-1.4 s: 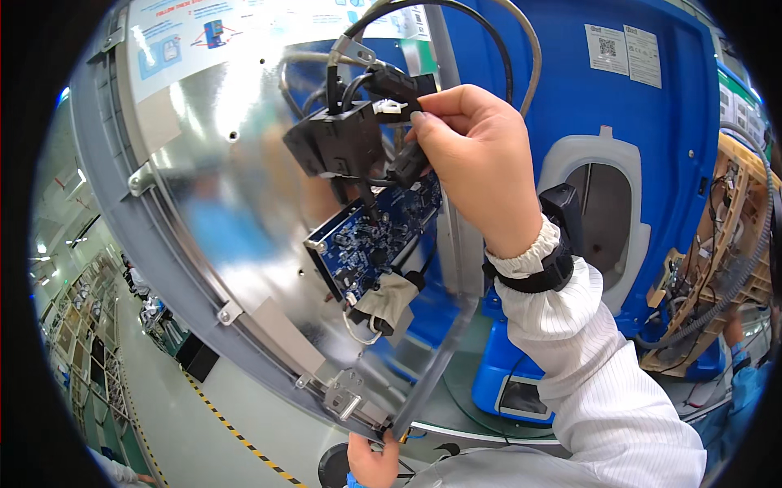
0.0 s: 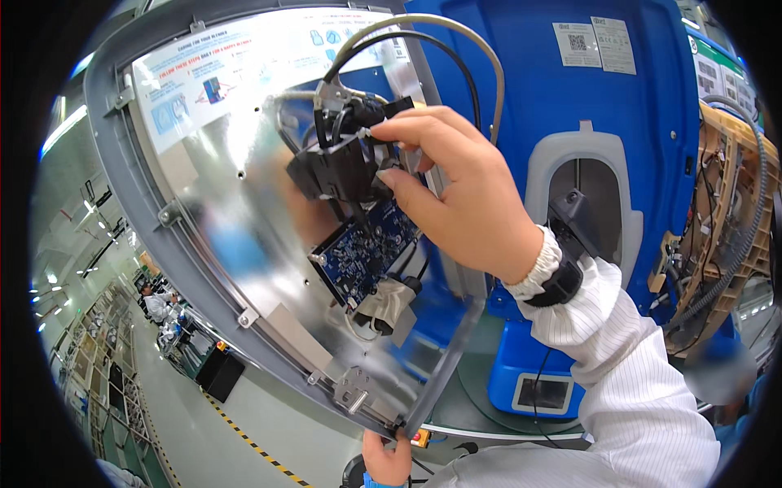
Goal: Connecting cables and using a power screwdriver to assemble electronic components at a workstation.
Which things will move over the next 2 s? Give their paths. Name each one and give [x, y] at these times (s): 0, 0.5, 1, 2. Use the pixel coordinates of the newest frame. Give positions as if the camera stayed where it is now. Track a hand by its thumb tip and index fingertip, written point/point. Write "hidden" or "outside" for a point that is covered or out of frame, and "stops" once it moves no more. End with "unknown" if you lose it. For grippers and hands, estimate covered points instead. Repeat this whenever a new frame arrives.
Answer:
black cable bundle with ferrite clamps: [342, 165] [342, 151] [358, 153] [323, 170]
left hand: [400, 437]/[385, 417] [396, 449]/[382, 425] [245, 118]/[253, 115] [319, 89]/[306, 98]
right hand: [397, 181]/[376, 139] [373, 167]/[352, 112] [469, 102]/[441, 62] [397, 186]/[366, 179]

